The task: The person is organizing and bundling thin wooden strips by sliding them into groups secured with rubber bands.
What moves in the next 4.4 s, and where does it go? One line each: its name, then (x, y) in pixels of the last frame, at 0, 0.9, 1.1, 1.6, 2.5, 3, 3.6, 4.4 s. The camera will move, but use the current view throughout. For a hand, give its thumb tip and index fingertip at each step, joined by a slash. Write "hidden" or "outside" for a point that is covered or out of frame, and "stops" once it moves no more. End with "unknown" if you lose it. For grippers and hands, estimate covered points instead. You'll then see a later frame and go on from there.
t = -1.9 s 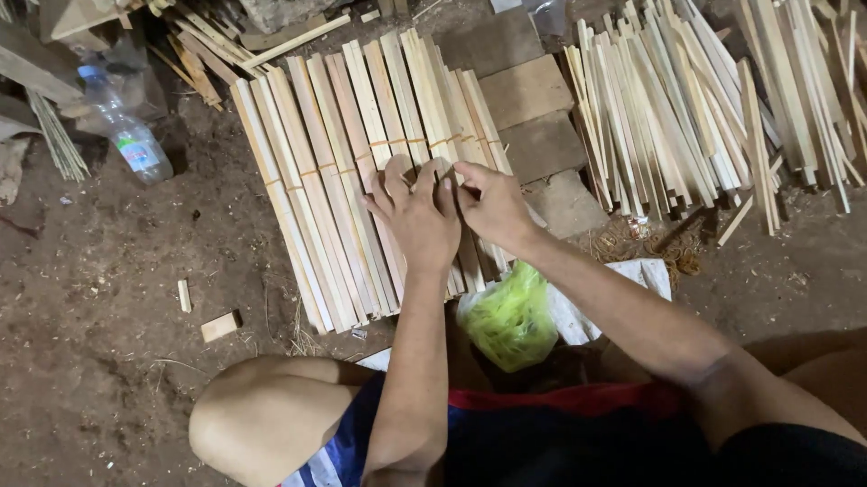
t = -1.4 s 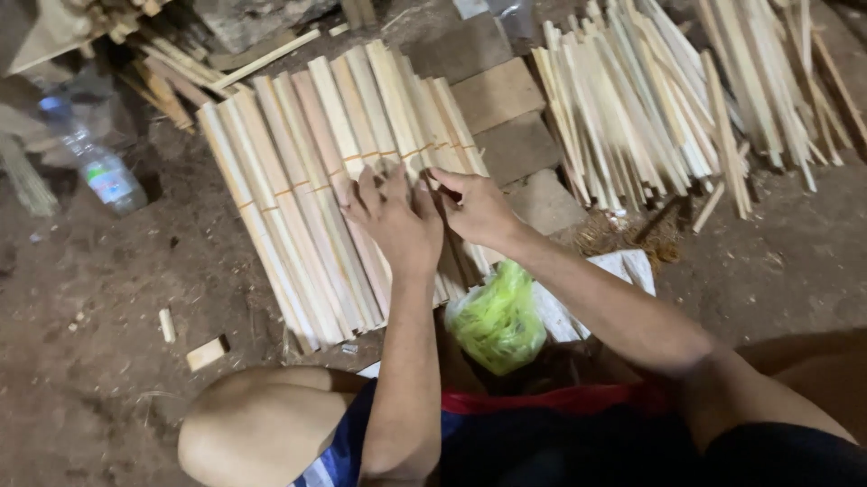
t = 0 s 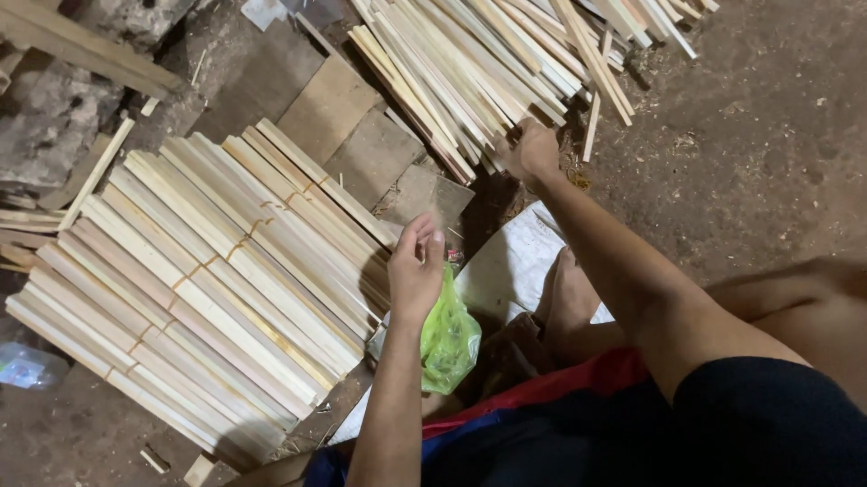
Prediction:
pale wooden strip: hidden (426, 99) (369, 137) (364, 167) stops
handful of light wooden strips: hidden hidden hidden (426, 79) (419, 83) (379, 133) (367, 151) (367, 144)
left hand: (440, 235)/(428, 218) (410, 232)/(403, 218) (406, 233)/(402, 218) (408, 239)/(402, 227) (414, 240)/(409, 227) (409, 241)/(405, 225) (406, 238)/(403, 225) (432, 233)/(426, 219)
right hand: (494, 148)/(514, 140) (474, 173)/(482, 168) (461, 219)/(459, 205) (480, 154)/(502, 133) (479, 173)/(498, 157) (450, 209)/(454, 172) (429, 232)/(435, 181) (507, 129)/(529, 96)

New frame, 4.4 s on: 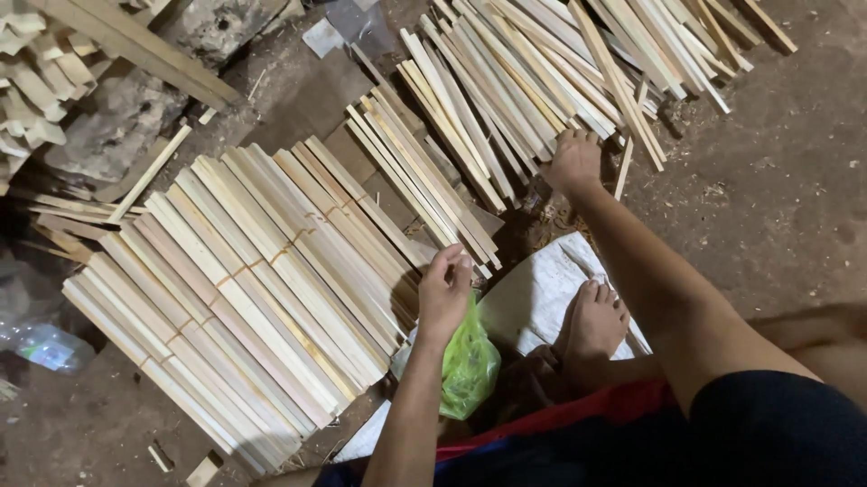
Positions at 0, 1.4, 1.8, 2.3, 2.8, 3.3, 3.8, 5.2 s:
handful of beige wooden strips: (512, 88) (378, 196) (373, 205) (356, 213) stops
bundle of tan wooden strips: hidden hidden hidden (383, 184) (373, 248) (381, 253) (379, 257) (359, 263)
left hand: (468, 262)/(462, 249) (427, 258)/(428, 262) (427, 259)/(427, 258) (410, 257)/(405, 242) (365, 242)/(371, 233) (371, 243)/(383, 241) (370, 246)/(377, 238) (333, 253)/(344, 240)
right hand: (544, 170)/(567, 142) (444, 270)/(457, 243) (457, 258)/(457, 247) (452, 243)/(452, 245) (470, 181)/(486, 201) (490, 190)/(511, 199) (462, 220)/(475, 213) (449, 334)/(446, 313)

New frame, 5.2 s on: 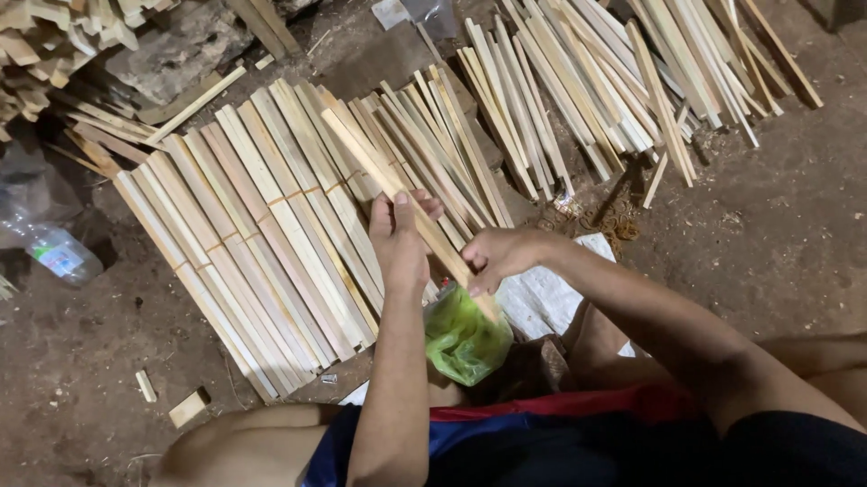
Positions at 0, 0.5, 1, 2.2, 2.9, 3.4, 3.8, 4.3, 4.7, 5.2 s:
bundle of tan wooden strips: (409, 212) (430, 219) (445, 232) (462, 244) (457, 251) (450, 258) (412, 254) (500, 243) (486, 245) (498, 226)
orange rubber band: hidden hidden hidden (515, 187) (488, 169) (445, 225) (483, 196) (541, 151) (494, 191) (502, 179)
left hand: (394, 194)/(404, 186) (419, 197)/(434, 198) (431, 189)/(450, 193) (480, 202)/(470, 207) (476, 223)/(473, 235) (450, 227)/(436, 221) (386, 190)/(410, 217) (509, 223)/(522, 237) (494, 216)/(496, 215) (500, 225)/(502, 216)
right hand: (477, 296)/(474, 280) (455, 274)/(482, 271) (482, 194)/(486, 204) (518, 181)/(524, 176) (506, 142)/(503, 157) (476, 232)/(443, 227) (449, 248)/(439, 255) (600, 60)/(539, 87) (488, 209)/(477, 196) (500, 113)/(490, 129)

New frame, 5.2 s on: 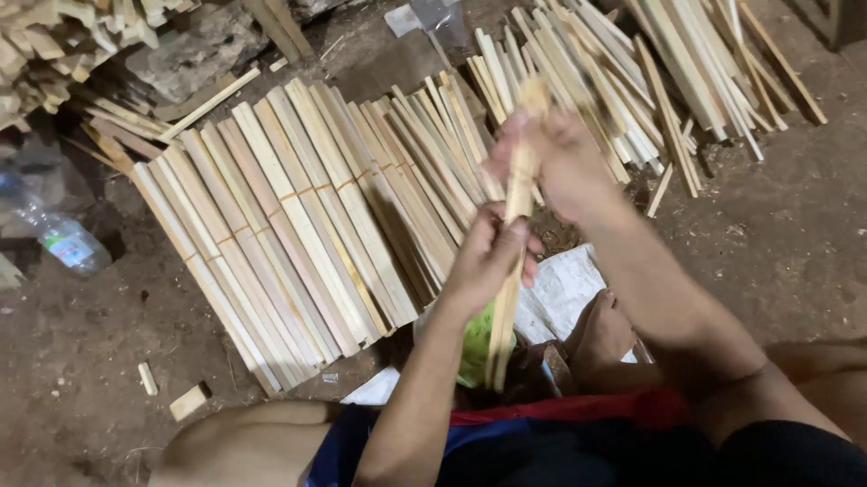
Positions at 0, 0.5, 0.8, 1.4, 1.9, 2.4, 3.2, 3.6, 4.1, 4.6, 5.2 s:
bundle of tan wooden strips: (516, 223) (585, 90) (543, 72) (427, 93) (382, 171) (360, 183) stops
bundle of whitish wooden strips: hidden hidden hidden hidden hidden hidden hidden hidden (403, 186) (397, 216) (416, 210)
orange rubber band: (522, 177) (535, 104) (544, 56) (426, 89) (379, 165) (359, 183) stops
left hand: (518, 223)/(519, 214) (538, 235)/(548, 244) (514, 220)/(532, 234) (455, 202)/(477, 213) (374, 213)/(347, 198) (394, 220)/(359, 198) (501, 217)/(494, 198) (504, 220)/(495, 207) (398, 172)/(385, 159) (378, 189)/(397, 179) (405, 187)/(425, 180)
right hand: (525, 112)/(513, 128) (596, 48)/(561, 67) (530, 93)/(516, 101) (454, 166)/(459, 156) (416, 218)/(410, 211) (420, 232)/(396, 199) (516, 200)/(513, 193) (507, 204)/(511, 199) (468, 243)/(463, 244) (496, 210)/(497, 207) (503, 226)/(505, 222)

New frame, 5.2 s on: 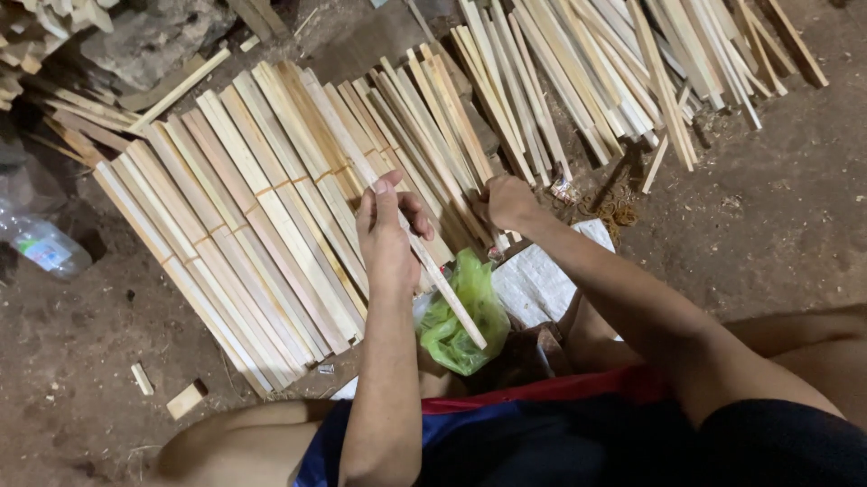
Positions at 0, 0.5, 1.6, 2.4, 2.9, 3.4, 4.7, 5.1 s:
bundle of whitish wooden strips: (392, 206) (385, 204) (385, 200) (440, 217) (466, 223) (470, 224) (416, 240) (473, 230)
orange rubber band: hidden hidden hidden hidden hidden (505, 140) (419, 234) (501, 149)
left hand: (378, 182)/(399, 174) (374, 184)/(396, 177) (382, 184)/(391, 182) (416, 174)/(430, 167) (450, 179)/(463, 175) (487, 188)/(467, 181) (392, 179)/(409, 185) (485, 199)/(487, 214)
right hand: (489, 212)/(491, 208) (459, 206)/(453, 196) (441, 274)/(463, 261) (576, 187)/(583, 185) (566, 198)/(573, 202) (505, 154)/(503, 138) (449, 245)/(428, 251) (550, 56)/(488, 93)

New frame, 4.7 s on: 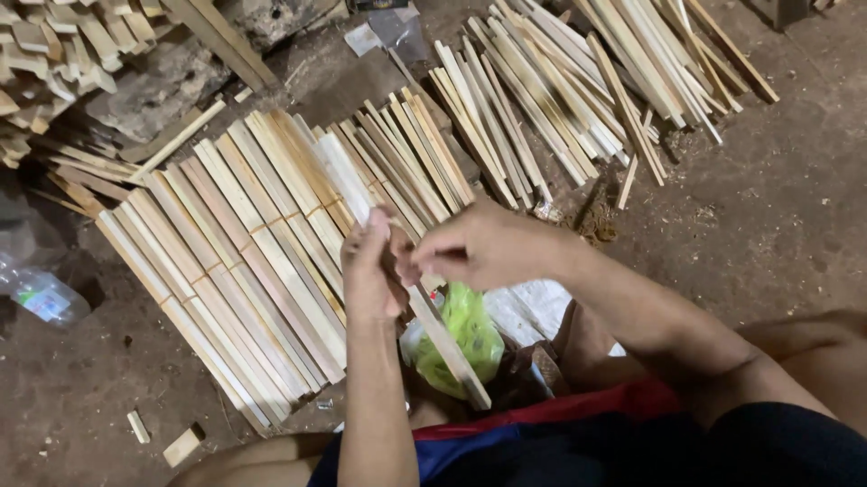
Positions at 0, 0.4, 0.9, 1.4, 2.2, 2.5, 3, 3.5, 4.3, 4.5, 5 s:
bundle of whitish wooden strips: (401, 264) (454, 252) (498, 249) (474, 241) (478, 99) (498, 114) (354, 155) (341, 204) stops
orange rubber band: (404, 257) (474, 177) (522, 187) (472, 214) (478, 98) (498, 111) (351, 151) (338, 201) stops
left hand: (377, 208)/(395, 213) (466, 222)/(470, 237) (517, 242)/(502, 254) (488, 235)/(462, 211) (482, 221)/(494, 237) (486, 232)/(493, 242) (349, 226)/(333, 216) (362, 240)/(328, 223) (376, 220)/(364, 206) (396, 216)/(386, 204) (409, 218)/(405, 207)
right hand: (434, 267)/(414, 274) (515, 93)/(462, 127) (529, 139)/(493, 127) (448, 159)/(433, 139) (468, 120)/(458, 144) (502, 71)/(479, 74) (398, 225)/(397, 231) (387, 252)/(356, 216) (412, 194)/(400, 177) (454, 173)/(449, 165) (483, 220)/(477, 212)

